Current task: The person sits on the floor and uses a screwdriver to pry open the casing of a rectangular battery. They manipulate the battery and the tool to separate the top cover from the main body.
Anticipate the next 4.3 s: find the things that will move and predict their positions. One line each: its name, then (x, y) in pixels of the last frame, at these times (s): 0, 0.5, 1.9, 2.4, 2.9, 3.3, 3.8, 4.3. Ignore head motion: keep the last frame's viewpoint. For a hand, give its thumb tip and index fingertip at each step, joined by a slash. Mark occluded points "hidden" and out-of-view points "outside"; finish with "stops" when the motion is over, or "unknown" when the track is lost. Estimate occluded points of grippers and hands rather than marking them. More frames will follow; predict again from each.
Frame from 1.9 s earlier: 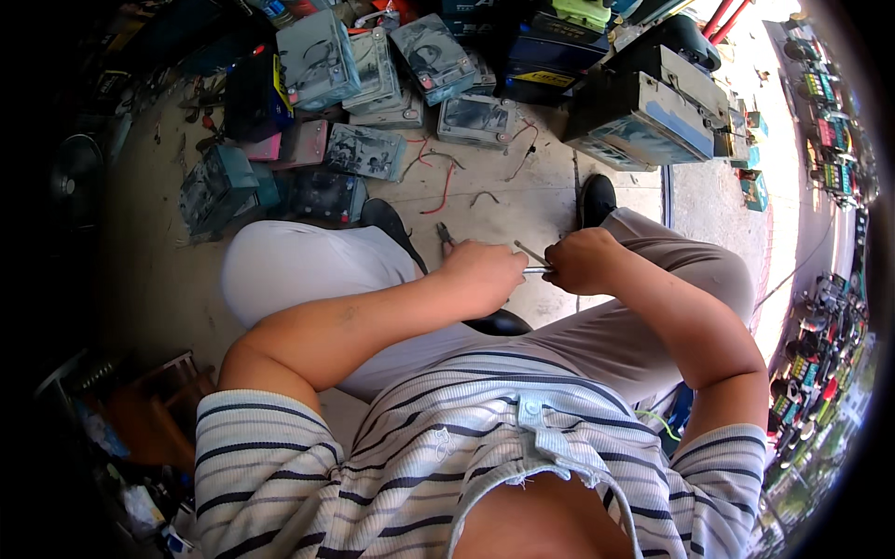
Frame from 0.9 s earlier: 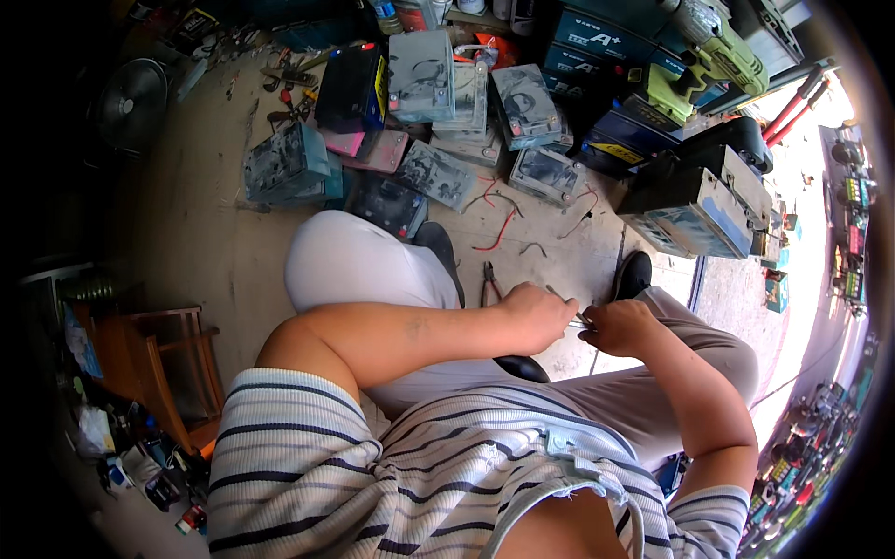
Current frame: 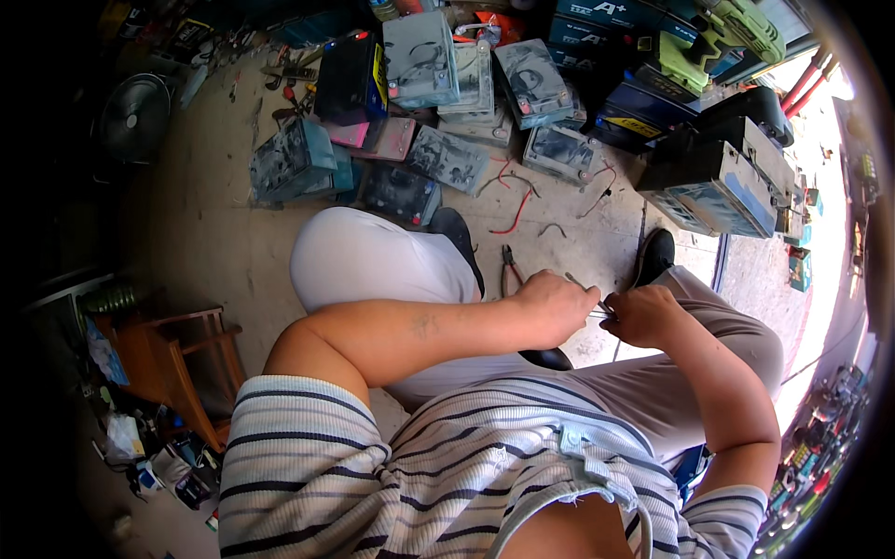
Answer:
left hand: (577, 327)/(580, 301) (574, 332)/(599, 280) (570, 333)/(588, 289) (567, 329)/(568, 308) (568, 324)/(571, 301) (568, 323)/(563, 309) stops
right hand: (606, 327)/(620, 315) (607, 327)/(618, 307) (603, 327)/(607, 300) (603, 324)/(606, 304) (603, 321)/(611, 314) (604, 321)/(608, 312) stops

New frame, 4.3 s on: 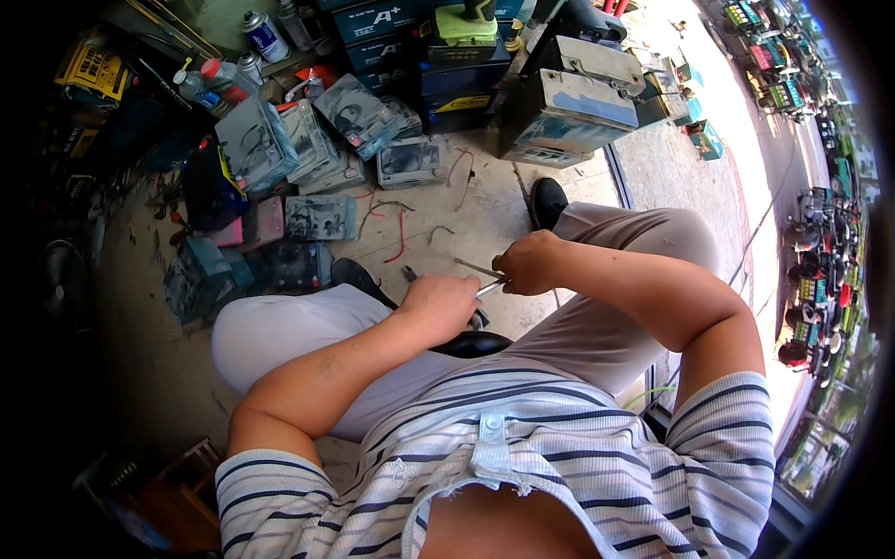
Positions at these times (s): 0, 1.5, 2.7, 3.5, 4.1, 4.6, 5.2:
long flat screwdriver: (488, 271) hidden hidden hidden (446, 170) (438, 183) (455, 215)
white cigarette: (491, 286) (497, 249) (482, 126) (479, 129) (457, 209) (453, 210) (453, 229)
left hand: (476, 306)/(465, 295) (480, 236)/(469, 215) unknown
right hand: (512, 289)/(511, 275) (511, 246)/(501, 243) (482, 143)/(484, 140) (475, 142)/(489, 144) (472, 195)/(462, 170) (473, 200)/(461, 183) (486, 225)/(472, 213)

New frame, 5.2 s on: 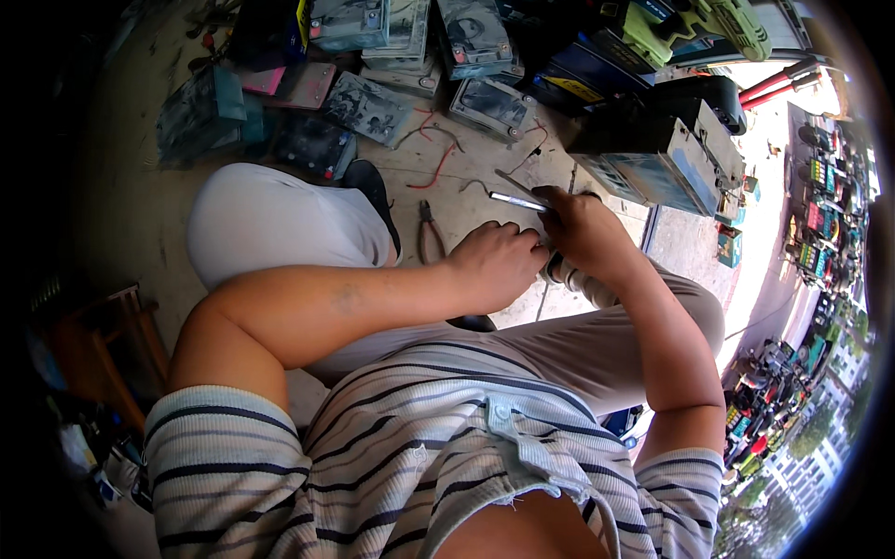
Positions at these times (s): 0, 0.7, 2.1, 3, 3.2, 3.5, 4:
long flat screwdriver: (526, 190) (526, 224) (512, 237) (510, 247) (510, 249) (518, 243) (497, 242)
white cigarette: (516, 201) hidden hidden hidden (539, 245) (542, 274) (561, 259)
left hand: (521, 279)/(524, 263) (513, 271)/(512, 249) (511, 288)/(511, 268) (342, 259)/(350, 211) (225, 146)/(219, 127) (294, 170)/(265, 158) (322, 158)/(283, 140)
right hand: (551, 218)/(542, 197) (538, 258)/(545, 246) (539, 262)/(545, 253) (526, 265)/(525, 258) (532, 276)/(525, 262) (527, 287)/(534, 267) (541, 273)/(537, 263)

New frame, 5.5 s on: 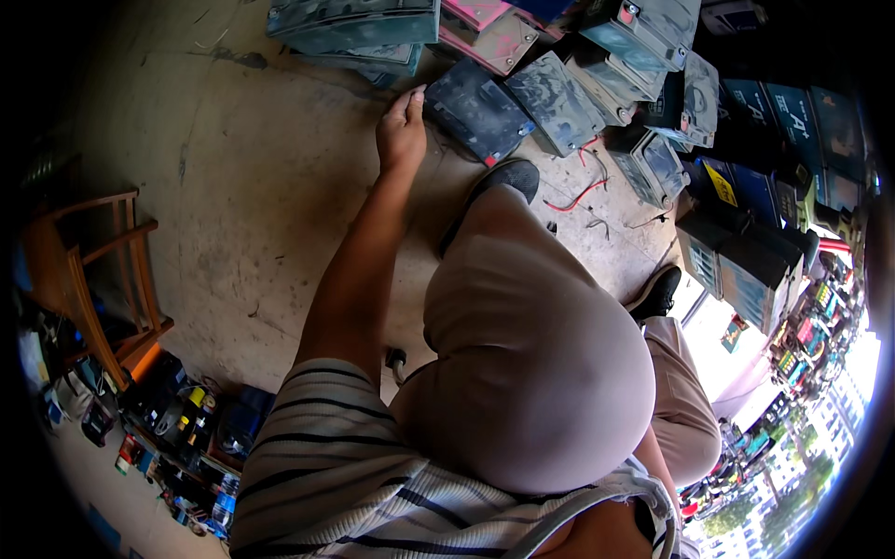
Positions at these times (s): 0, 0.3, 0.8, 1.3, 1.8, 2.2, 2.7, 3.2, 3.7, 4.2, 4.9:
left hand: (419, 93)/(421, 88) (407, 90)/(419, 90) (456, 114)/(424, 95) (435, 93)/(421, 92) (433, 93)/(422, 93) (433, 93)/(422, 94) (427, 114)/(413, 111) (401, 109)/(412, 117) (453, 135)/(414, 116) (438, 123)/(417, 116) (426, 120)/(416, 116)

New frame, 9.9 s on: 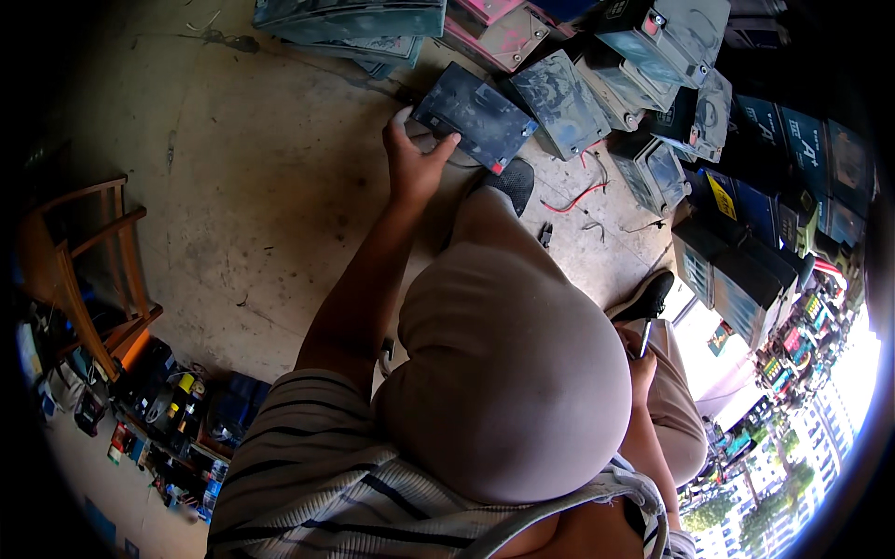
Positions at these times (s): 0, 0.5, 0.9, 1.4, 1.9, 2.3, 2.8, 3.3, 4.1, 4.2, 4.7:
small black rectangular battery: (475, 116) (474, 117) (474, 117) (471, 109) (425, 93) hidden hidden hidden hidden hidden hidden
long flat screwdriver: hidden hidden hidden hidden (580, 321) (592, 306) (595, 300) (644, 326) (678, 376) (677, 375) (698, 337)
white cigarette: (645, 338) (642, 341) (632, 343) (617, 330) (602, 317) hidden hidden hidden (697, 399) (696, 397) (696, 371)
left hand: (449, 135)/(414, 110) (453, 140)/(410, 108) (454, 136)/(410, 106) (449, 128)/(406, 99) (427, 106)/(395, 90) (423, 166)/(404, 155) (401, 162)/(393, 145) (822, 425)/(828, 412) (764, 292)/(752, 251) (763, 294)/(751, 252) (751, 307)/(763, 256)
right hand: (620, 338)/(617, 333) (618, 338)/(615, 337) (613, 340)/(611, 335) (602, 343)/(605, 338) (597, 337)/(599, 333) (588, 328)/(583, 323) (587, 325)/(585, 317) (643, 352)/(638, 339) (681, 395)/(676, 389) (680, 394)/(675, 389) (678, 377)/(676, 370)

